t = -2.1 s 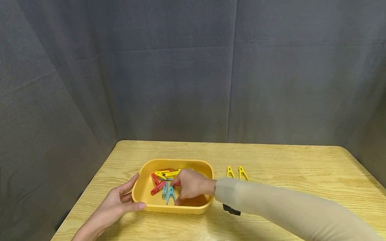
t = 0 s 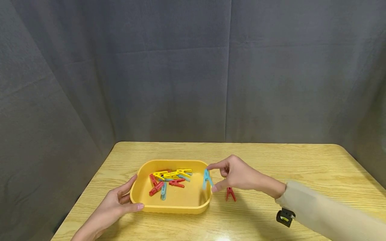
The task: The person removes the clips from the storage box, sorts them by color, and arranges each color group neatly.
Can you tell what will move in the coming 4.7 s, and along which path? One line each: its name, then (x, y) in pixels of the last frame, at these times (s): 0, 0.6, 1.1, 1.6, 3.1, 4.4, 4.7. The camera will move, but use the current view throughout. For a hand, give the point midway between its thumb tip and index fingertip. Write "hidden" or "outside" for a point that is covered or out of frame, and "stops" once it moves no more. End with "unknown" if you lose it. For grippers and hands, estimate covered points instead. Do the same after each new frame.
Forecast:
light blue clothespin: (207, 178) (229, 202) (232, 215) stops
right hand: (208, 177) (229, 197) (233, 208) (232, 211) (232, 213) (212, 189) (196, 180)

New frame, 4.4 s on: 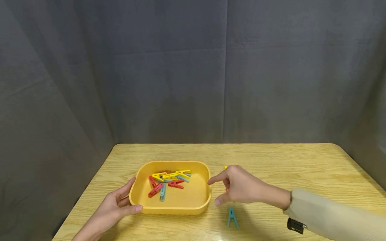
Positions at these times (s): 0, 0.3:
right hand: (211, 190) (195, 181)

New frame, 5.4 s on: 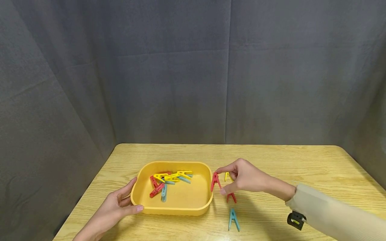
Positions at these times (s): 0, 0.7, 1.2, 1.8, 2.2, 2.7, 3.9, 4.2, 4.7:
red clothespin: (215, 181) (242, 188) (245, 193) stops
right hand: (217, 179) (242, 185) (245, 189) (243, 190) (243, 191) (243, 190) (239, 187) (224, 183) (196, 181)

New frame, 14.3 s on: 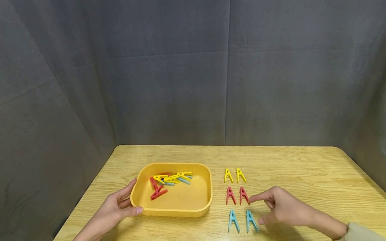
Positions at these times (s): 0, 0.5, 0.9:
right hand: (248, 205) (224, 194) (201, 184)

